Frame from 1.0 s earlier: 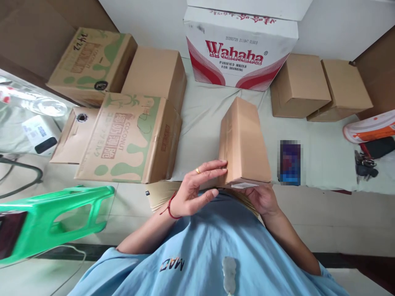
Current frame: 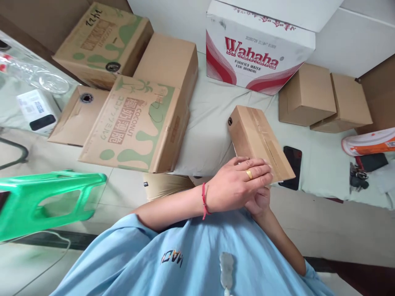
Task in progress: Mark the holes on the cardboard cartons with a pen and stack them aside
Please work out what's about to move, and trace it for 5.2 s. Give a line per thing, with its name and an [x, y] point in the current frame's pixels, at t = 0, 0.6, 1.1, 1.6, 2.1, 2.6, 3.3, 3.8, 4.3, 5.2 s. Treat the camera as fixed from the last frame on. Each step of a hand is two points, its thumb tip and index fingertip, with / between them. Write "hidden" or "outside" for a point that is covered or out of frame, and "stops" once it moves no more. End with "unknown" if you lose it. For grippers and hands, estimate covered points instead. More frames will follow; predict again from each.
small taped cardboard box: [259, 144] [256, 139] [241, 147] [223, 141] [244, 152] [251, 155] [242, 154] stops
pen: [259, 160] [259, 160] [259, 160] [259, 160] [261, 158] [313, 148] [267, 115] [266, 115] [266, 115] [271, 117]
left hand: [262, 188]/[272, 178] [235, 170]/[248, 161] [240, 189]/[232, 147] [215, 181]/[242, 182] [230, 195]/[238, 195] [242, 212]/[256, 182] [248, 201]/[255, 169] stops
right hand: [248, 179]/[247, 171] [249, 183]/[246, 175] [226, 197]/[217, 185] [260, 170]/[260, 165] [257, 163]/[259, 151] [307, 138]/[306, 139] [252, 113]/[248, 117] [250, 113]/[245, 118] [253, 112]/[247, 117] [259, 113]/[253, 121]

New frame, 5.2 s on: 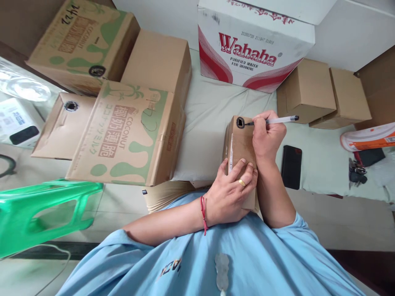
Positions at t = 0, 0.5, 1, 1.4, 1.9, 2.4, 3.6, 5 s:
small taped cardboard box: [241, 156] [241, 157] [240, 157] [239, 150] [241, 148] [242, 148] stops
pen: [273, 121] [268, 122] [282, 136] [270, 158] stops
black smartphone: [291, 167] [291, 167] [291, 167] [291, 167] [290, 163] [291, 165] [279, 136] [306, 165]
left hand: [253, 207]/[257, 171] [251, 208]/[257, 171] [250, 207]/[255, 172] [254, 195]/[257, 168] [257, 192]/[262, 167] [249, 194]/[253, 176] [224, 172]/[222, 162] [203, 156]/[195, 145]
right hand: [259, 116]/[253, 124] [249, 119]/[245, 126] [273, 126]/[268, 122] [273, 162]/[277, 148] [275, 171]/[300, 167] [279, 172]/[296, 167] [259, 153]/[288, 139] [255, 170]/[276, 145]

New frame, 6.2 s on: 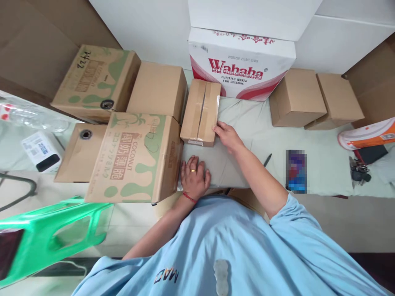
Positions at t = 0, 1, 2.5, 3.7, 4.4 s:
plain brown cardboard box: [297, 97] [298, 95] [242, 171] [250, 167] [253, 164]
right hand: [208, 124]/[209, 120] [280, 111]/[316, 102] [274, 191]/[273, 154] [286, 189]/[293, 161] [298, 200]/[313, 178]

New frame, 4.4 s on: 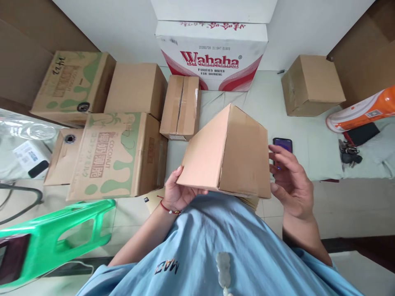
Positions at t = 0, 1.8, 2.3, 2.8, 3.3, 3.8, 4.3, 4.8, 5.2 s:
plain brown cardboard box: [225, 152] [224, 150] [219, 158] [212, 154] [213, 168] [218, 167] [205, 173] [216, 171] [216, 166]
left hand: [183, 167]/[195, 166] [190, 192]/[182, 172] [188, 165]/[184, 160] unknown
right hand: [270, 184]/[279, 159] [264, 161]/[263, 151] [259, 174]/[254, 157] [246, 176]/[246, 159] [252, 186]/[256, 166] [257, 162]/[253, 158] [249, 169]/[248, 159] [255, 155]/[251, 149] [255, 154]/[253, 156]

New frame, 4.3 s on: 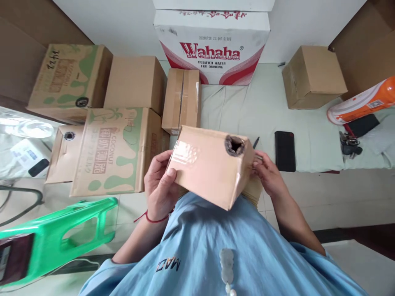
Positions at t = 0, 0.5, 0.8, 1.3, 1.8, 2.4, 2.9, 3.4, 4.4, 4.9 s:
plain brown cardboard box: [210, 166] [223, 162] [223, 157] [223, 156] [224, 154] [223, 155] [221, 155] [222, 156] [223, 157] [227, 157]
pen: [256, 143] hidden hidden hidden [350, 142] [319, 148] hidden hidden hidden [270, 156]
left hand: [173, 166]/[175, 153] [208, 173]/[218, 170] [250, 202]/[252, 178] [254, 201]/[253, 174] [256, 199]/[251, 173] [257, 200]/[252, 172] [257, 202]/[251, 172] [257, 202]/[252, 174] [254, 205]/[252, 175] [220, 189]/[226, 143]
right hand: [252, 162]/[250, 153] [257, 149]/[253, 143] [257, 148]/[255, 150] [256, 153]/[255, 154] [303, 156]/[307, 157] [265, 150]/[264, 147] [260, 146]/[261, 147] [261, 150]/[262, 151] [286, 152]/[284, 153] [264, 153]/[258, 148]

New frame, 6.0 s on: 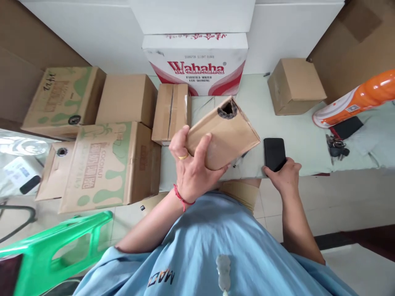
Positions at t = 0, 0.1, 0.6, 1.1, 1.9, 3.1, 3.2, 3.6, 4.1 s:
plain brown cardboard box: [221, 134] [225, 137] [210, 130] [215, 135] [203, 131] [186, 177] [184, 180] [179, 204] [169, 175]
black smartphone: [275, 155] [276, 154] [283, 150] hidden hidden [284, 154] stops
left hand: [226, 161]/[212, 135] [225, 164]/[219, 136] [200, 161]/[205, 143] [216, 157]/[228, 138] [218, 157]/[226, 150] unknown
right hand: [264, 167]/[284, 159] [266, 167]/[285, 158] [265, 165]/[283, 147] [244, 173]/[283, 144] [226, 175]/[266, 146] [270, 162]/[288, 154] stops

